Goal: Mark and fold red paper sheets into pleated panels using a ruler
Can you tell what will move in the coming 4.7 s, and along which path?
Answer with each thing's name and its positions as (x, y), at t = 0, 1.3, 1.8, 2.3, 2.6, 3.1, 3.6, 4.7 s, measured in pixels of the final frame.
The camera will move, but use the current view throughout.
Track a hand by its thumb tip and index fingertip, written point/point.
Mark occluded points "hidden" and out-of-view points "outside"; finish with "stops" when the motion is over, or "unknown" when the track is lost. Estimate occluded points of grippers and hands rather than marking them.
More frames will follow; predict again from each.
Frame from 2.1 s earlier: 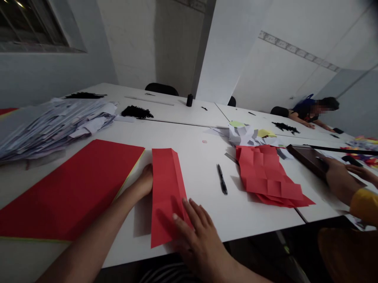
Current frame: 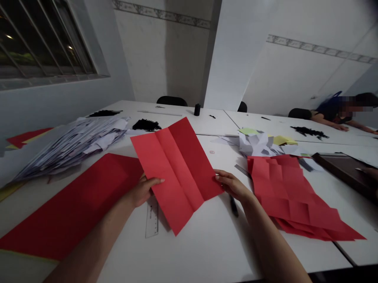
creased red paper sheet: (177, 172) (192, 161) (201, 235) (203, 243) (208, 251) (198, 261) (203, 258) (191, 263)
left hand: (165, 179)/(165, 172) (173, 181)/(174, 181) (171, 191)/(177, 189) (175, 205)/(189, 203) (171, 196)/(183, 195) (189, 218)/(187, 227) (177, 210)/(176, 215) (186, 214)/(186, 221)
right hand: (216, 178)/(210, 171) (218, 177)/(212, 175) (229, 178)/(219, 180) (209, 202)/(204, 204) (207, 211)/(204, 213) (197, 221)/(194, 224) (204, 212)/(202, 217) (195, 216)/(192, 222)

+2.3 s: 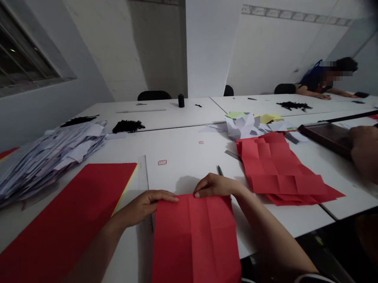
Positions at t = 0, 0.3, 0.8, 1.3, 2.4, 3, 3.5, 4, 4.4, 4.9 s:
creased red paper sheet: (196, 238) (201, 245) (192, 257) (197, 253) (186, 260) (172, 245) (177, 237) (189, 212) (190, 207) (174, 205)
left hand: (164, 206)/(177, 202) (155, 200)/(170, 195) (180, 216)/(179, 225) (167, 211)/(167, 217) (177, 213)/(178, 220) (161, 196)/(161, 203) (165, 201)/(168, 207) (152, 182)/(153, 185) (163, 191)/(160, 171) (155, 180)/(157, 173)
right hand: (198, 197)/(194, 199) (197, 206)/(194, 209) (189, 218)/(186, 221) (194, 207)/(194, 212) (186, 213)/(185, 219) (206, 185)/(205, 190) (188, 195)/(186, 200) (202, 168)/(203, 175) (203, 165)/(202, 171) (199, 167)/(196, 163)

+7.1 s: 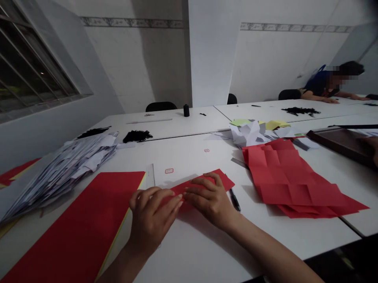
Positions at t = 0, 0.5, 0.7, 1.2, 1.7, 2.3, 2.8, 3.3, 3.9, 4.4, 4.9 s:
creased red paper sheet: (188, 193) (184, 193) (178, 191) (184, 191) (197, 172) (193, 199) (185, 200) (185, 191) (186, 193) (183, 197) (186, 201)
left hand: (177, 200)/(181, 198) (172, 198)/(176, 201) (157, 191)/(159, 192) (175, 198)/(179, 199) (144, 178)/(146, 177) (179, 194)/(182, 179) (176, 188)/(177, 183) (169, 184)/(167, 179) (166, 185)/(164, 179) (162, 186)/(162, 174) (161, 187)/(160, 172)
right hand: (191, 197)/(184, 197) (198, 193)/(192, 191) (217, 172)/(212, 172) (191, 196)/(185, 195) (220, 167)/(216, 167) (200, 181)/(195, 187) (202, 179)/(193, 181) unknown

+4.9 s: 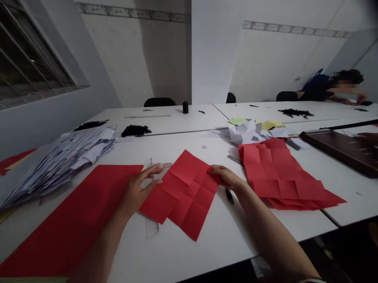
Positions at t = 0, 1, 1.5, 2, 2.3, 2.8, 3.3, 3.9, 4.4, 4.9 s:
creased red paper sheet: (182, 193) (181, 165) (178, 165) (182, 174) (182, 178) (182, 180) (180, 181) (193, 167) (184, 175) (183, 176)
left hand: (159, 178)/(158, 165) (171, 181)/(170, 177) (164, 177)/(160, 172) (164, 176)/(156, 165) (179, 190)/(182, 186) (180, 191)/(184, 192) (182, 190)/(185, 194) (149, 172)/(152, 171) (163, 180)/(166, 181) (181, 189)/(185, 185)
right hand: (210, 171)/(209, 172) (213, 158)/(203, 163) (200, 181)/(197, 170) (194, 182)/(186, 178) (191, 187)/(184, 185) (191, 188)/(186, 188) (190, 189)/(189, 191) (207, 168)/(206, 169) (201, 174)/(200, 176) (192, 184)/(190, 185)

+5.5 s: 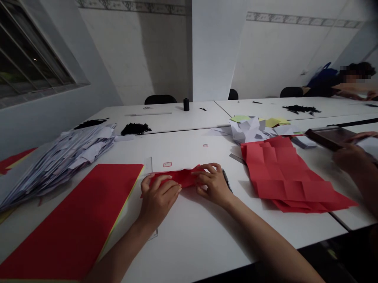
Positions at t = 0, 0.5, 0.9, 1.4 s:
creased red paper sheet: (180, 178) (172, 172) (186, 180) (187, 172)
left hand: (177, 188)/(183, 188) (162, 181)/(167, 180) (164, 188)/(170, 184) (182, 205)/(183, 180)
right hand: (198, 184)/(197, 185) (214, 165)/(210, 163) (204, 172)/(202, 163) (210, 163)/(205, 160)

